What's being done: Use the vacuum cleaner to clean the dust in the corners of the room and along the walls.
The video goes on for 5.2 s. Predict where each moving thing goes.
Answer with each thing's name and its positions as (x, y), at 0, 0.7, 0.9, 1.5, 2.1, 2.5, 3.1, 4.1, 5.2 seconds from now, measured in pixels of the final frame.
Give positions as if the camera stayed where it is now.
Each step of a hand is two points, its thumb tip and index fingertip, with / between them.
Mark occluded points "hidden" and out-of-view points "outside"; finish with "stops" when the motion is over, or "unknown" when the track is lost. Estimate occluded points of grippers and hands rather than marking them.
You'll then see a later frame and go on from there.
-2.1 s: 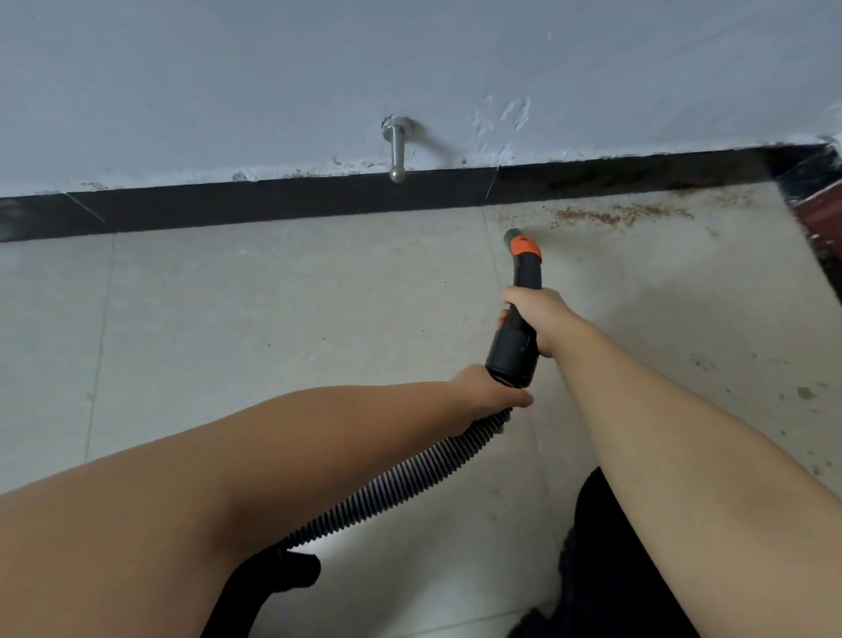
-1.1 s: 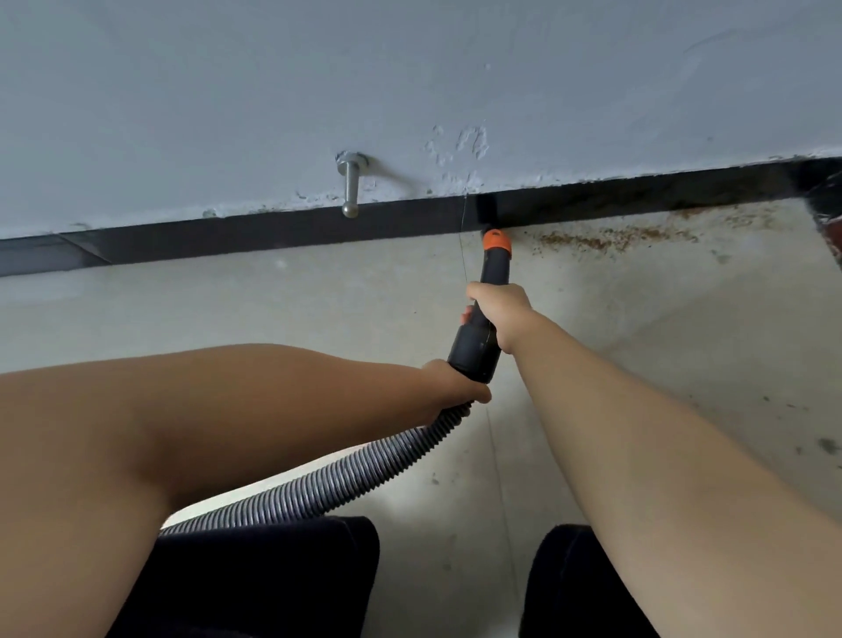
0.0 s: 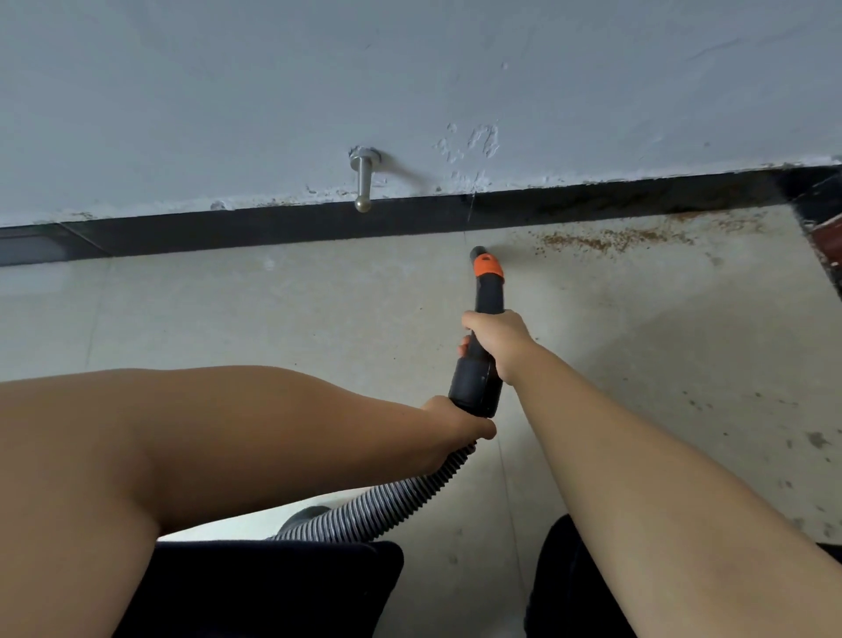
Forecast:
black ribbed vacuum hose with nozzle handle: (475, 387) (519, 368) (522, 358) (529, 336) (539, 388) (620, 408) (626, 422) (664, 455) (658, 376)
left hand: (490, 432)/(475, 425) (536, 409)/(520, 408) (528, 398)/(515, 391) (535, 371)/(526, 367) (557, 431)/(540, 426) (631, 461)/(611, 442) (660, 471)/(638, 468) (688, 514)/(663, 510) (697, 419)/(682, 420)
right hand: (465, 328)/(470, 326) (514, 311)/(521, 313) (521, 305)/(529, 304) (526, 282)/(535, 282) (534, 329)/(542, 329) (613, 349)/(620, 350) (600, 359)/(607, 357) (639, 388)/(647, 391) (626, 324)/(623, 320)

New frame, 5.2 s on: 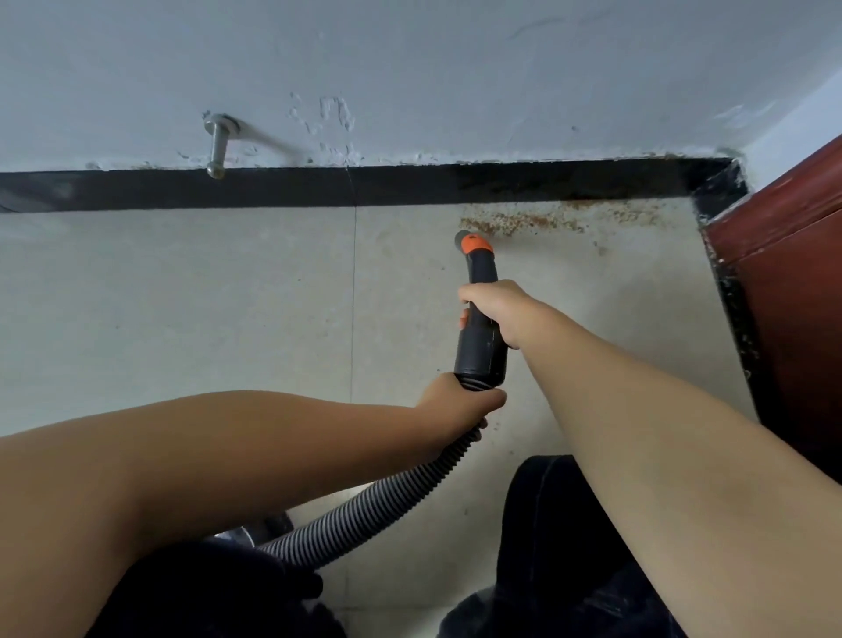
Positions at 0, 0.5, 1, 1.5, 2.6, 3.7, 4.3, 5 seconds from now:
black ribbed vacuum hose with nozzle handle: (480, 355) (494, 349) (513, 335) (488, 323) (510, 307) (461, 319) (543, 355) (558, 374)
left hand: (498, 397)/(488, 398) (512, 392)/(502, 389) (523, 376)/(515, 370) (505, 362)/(495, 357) (518, 342)/(504, 335) (477, 358)/(466, 354) (546, 394)/(531, 388) (561, 413)/(548, 408)
right hand: (461, 303)/(467, 301) (474, 298)/(482, 293) (503, 285)/(512, 285) (470, 273)/(478, 271) (504, 261)/(510, 260) (440, 271)/(447, 267) (549, 303)/(556, 305) (568, 319)/(574, 322)

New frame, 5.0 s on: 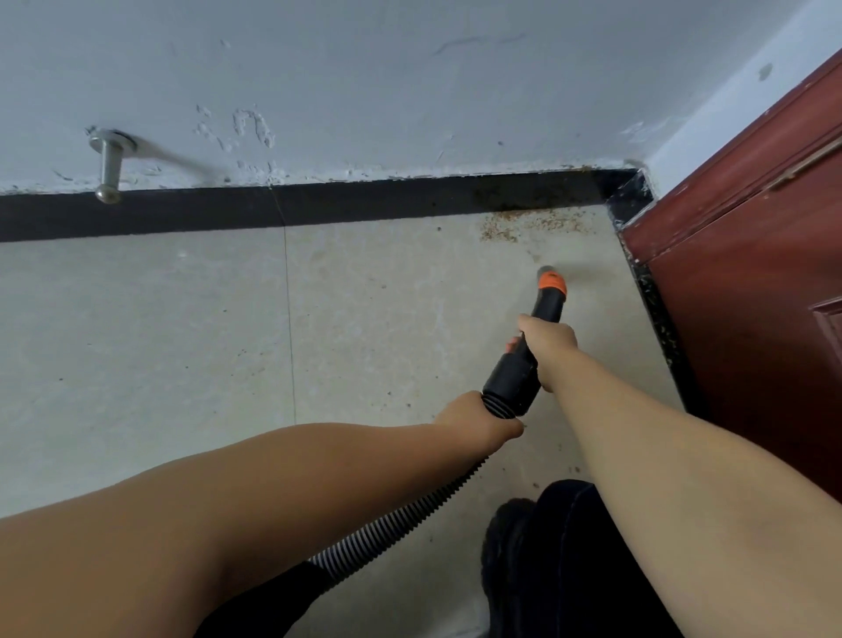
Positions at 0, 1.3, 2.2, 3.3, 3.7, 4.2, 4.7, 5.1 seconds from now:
black ribbed vacuum hose with nozzle handle: (510, 385) (514, 342) (518, 345) (533, 303) (507, 313) (537, 335) (603, 310) (605, 326)
left hand: (518, 426)/(505, 422) (535, 383)/(516, 385) (535, 385)/(523, 387) (540, 338)/(527, 337) (520, 354)/(507, 352) (552, 375)/(538, 374) (613, 350)/(594, 345) (612, 363)/(594, 357)
right hand: (514, 329)/(520, 331) (499, 292)/(503, 291) (501, 294)/(507, 291) (529, 257)/(534, 257) (493, 267)/(498, 268) (516, 287)/(519, 284) (585, 270)/(589, 272) (605, 280)/(612, 284)

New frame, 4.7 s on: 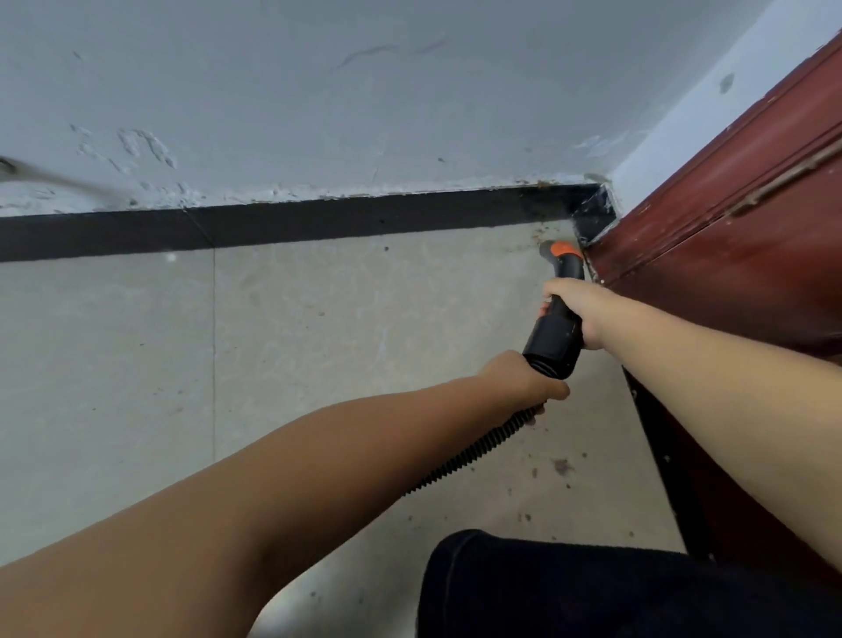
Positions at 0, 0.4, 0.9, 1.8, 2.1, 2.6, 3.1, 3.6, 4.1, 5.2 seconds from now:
black ribbed vacuum hose with nozzle handle: (553, 345) (557, 361) (544, 327) (548, 353) (550, 371) (539, 373) (559, 396) (567, 421) (580, 395) (307, 349)
left hand: (559, 392)/(541, 385) (561, 405)/(543, 395) (544, 365)/(531, 354) (557, 395)/(540, 384) (559, 417)/(547, 406) (561, 423)/(545, 418) (574, 451)/(555, 439) (589, 481)/(567, 471) (605, 451)/(584, 448) (373, 389)/(355, 401)
right hand: (535, 299)/(540, 300) (560, 308)/(567, 313) (548, 278)/(554, 282) (537, 297)/(541, 297) (534, 313)/(540, 312) (513, 319)/(518, 318) (539, 339)/(542, 341) (537, 360)/(543, 363) (553, 338)/(558, 342) (224, 293)/(233, 278)

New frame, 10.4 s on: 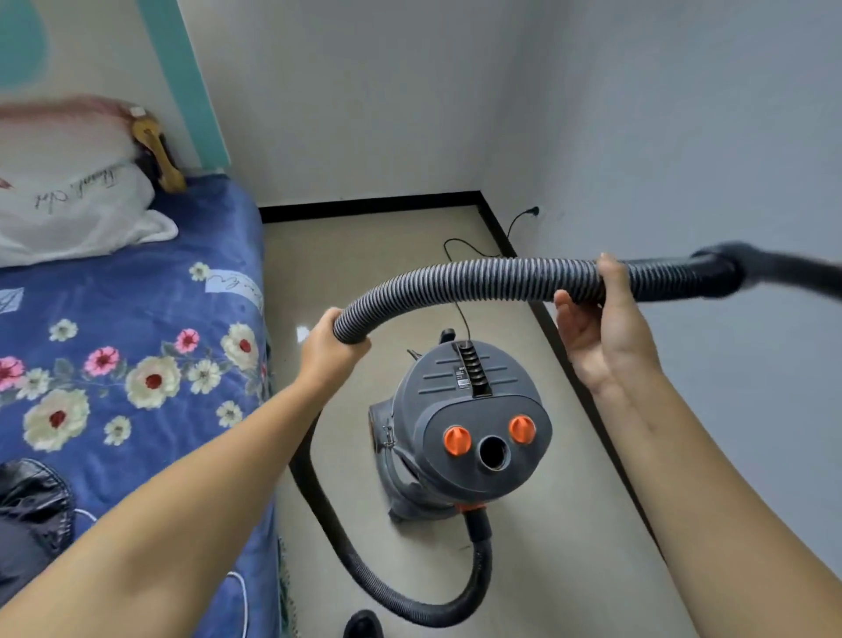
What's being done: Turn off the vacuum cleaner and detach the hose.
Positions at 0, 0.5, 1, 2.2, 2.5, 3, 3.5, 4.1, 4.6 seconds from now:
black ribbed vacuum hose with nozzle handle: (480, 279) (545, 275) (580, 251) (481, 342) (468, 348) (467, 349) (486, 353) (464, 349) (460, 345)
left hand: (365, 342)/(355, 324) (476, 281)/(479, 258) (541, 270)/(538, 243) (460, 330)/(459, 332) (462, 340)/(458, 344) (463, 341)/(454, 341) (469, 343)/(457, 340) (459, 351)/(462, 338) (456, 342)/(448, 326)
right hand: (595, 254)/(580, 276) (660, 369)/(637, 378) (607, 269)/(624, 248) (504, 351)/(505, 358) (462, 339)/(461, 349) (464, 349)/(463, 353) (511, 371)/(515, 373) (468, 348)/(462, 342) (464, 348)/(464, 349)

